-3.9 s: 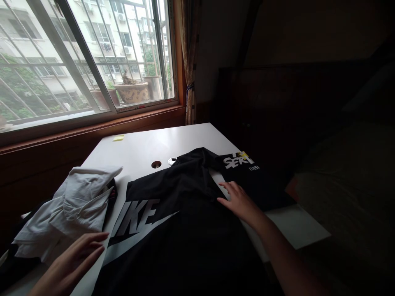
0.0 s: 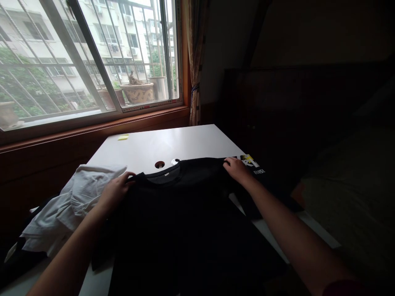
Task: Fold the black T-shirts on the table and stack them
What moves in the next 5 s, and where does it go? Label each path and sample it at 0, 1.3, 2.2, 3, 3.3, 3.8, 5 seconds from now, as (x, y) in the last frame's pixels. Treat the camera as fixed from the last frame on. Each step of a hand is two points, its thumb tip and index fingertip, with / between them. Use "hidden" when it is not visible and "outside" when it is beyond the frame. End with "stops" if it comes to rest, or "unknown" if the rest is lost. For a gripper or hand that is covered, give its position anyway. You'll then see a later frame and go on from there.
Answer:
black Nike T-shirt: (184, 233) (188, 223) (183, 224) stops
left hand: (134, 181)/(135, 177) (170, 188)/(165, 177) (161, 183)/(154, 174) (161, 184)/(152, 175) (159, 183)/(151, 173) (154, 180)/(146, 172) (162, 178)/(158, 168)
right hand: (225, 163)/(222, 162) (186, 181)/(186, 170) (192, 177)/(194, 167) (190, 175)/(192, 165) (185, 173)/(188, 164) (188, 171)/(191, 163) unknown

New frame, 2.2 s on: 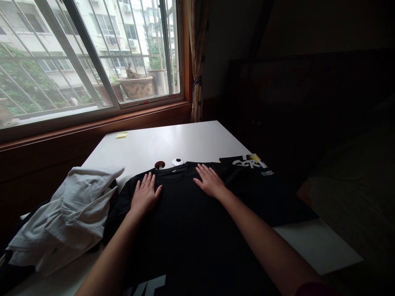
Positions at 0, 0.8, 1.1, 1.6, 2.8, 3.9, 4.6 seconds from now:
left hand: (161, 186)/(154, 175) (161, 186)/(152, 176) (159, 186)/(151, 175) (154, 182)/(145, 174) (162, 180)/(158, 169) (165, 180)/(163, 171) (173, 180)/(174, 171)
right hand: (194, 179)/(197, 168) (192, 177)/(195, 166) (187, 175)/(190, 165) (190, 173)/(193, 163) unknown

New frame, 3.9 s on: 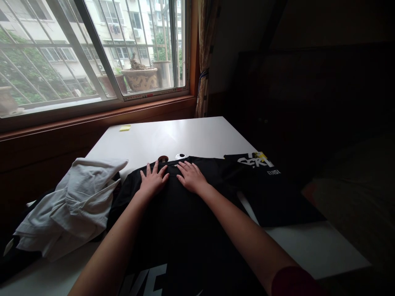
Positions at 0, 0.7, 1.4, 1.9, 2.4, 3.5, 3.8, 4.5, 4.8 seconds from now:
black Nike T-shirt: (186, 228) (186, 228) (186, 228) (192, 230) (193, 232) (192, 231) (192, 230) (189, 226) (189, 226)
left hand: (169, 175)/(166, 166) (177, 176)/(177, 166) unknown
right hand: (177, 176)/(177, 166) (183, 180)/(182, 170) (245, 180)/(246, 170) (245, 176)/(247, 163) (232, 176)/(220, 165) (237, 195)/(233, 193) stops

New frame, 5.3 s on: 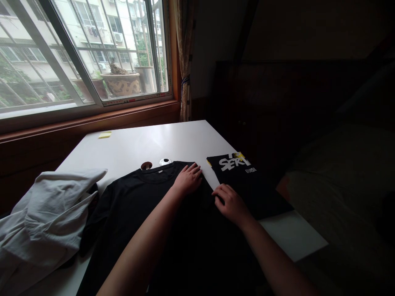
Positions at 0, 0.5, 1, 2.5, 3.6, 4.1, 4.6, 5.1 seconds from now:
left hand: (200, 179)/(203, 170) (200, 177)/(202, 167) (197, 176)/(203, 169) (152, 193)/(148, 181) (98, 224)/(107, 204) (90, 200)/(92, 200) (121, 200)/(123, 192) (114, 236)/(119, 214)
right hand: (218, 197)/(213, 197) (218, 194)/(221, 205) (212, 198)/(211, 199) (188, 178)/(193, 167) stops

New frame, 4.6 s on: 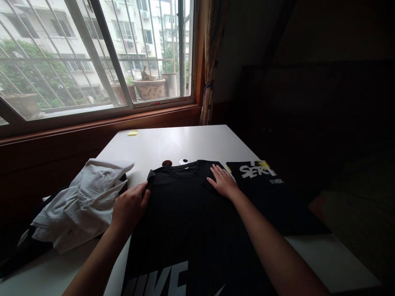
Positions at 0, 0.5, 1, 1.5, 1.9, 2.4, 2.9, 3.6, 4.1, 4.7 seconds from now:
left hand: (148, 189)/(149, 184) (139, 220)/(145, 202) (139, 215)/(140, 207) (135, 220)/(142, 214) (141, 222)/(146, 211) (142, 230)/(153, 216) (142, 228)/(152, 212) (143, 227)/(152, 218) (160, 191)/(157, 178) (164, 188)/(158, 176)

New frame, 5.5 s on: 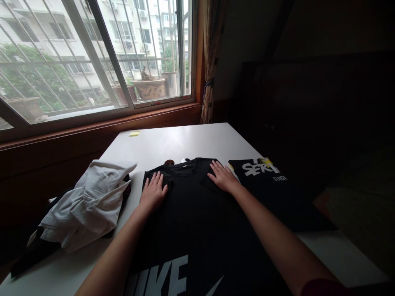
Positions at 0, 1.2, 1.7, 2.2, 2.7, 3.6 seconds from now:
black Nike T-shirt: (194, 223) (190, 214) (189, 210) (190, 211) (192, 212) (201, 212)
left hand: (166, 186)/(163, 175) (157, 180)/(152, 171) (155, 175)/(150, 168) unknown
right hand: (209, 174)/(211, 164) (197, 174)/(199, 164) (197, 172)/(197, 165) (238, 189)/(242, 188) (250, 207)/(244, 194) (261, 190)/(258, 181)

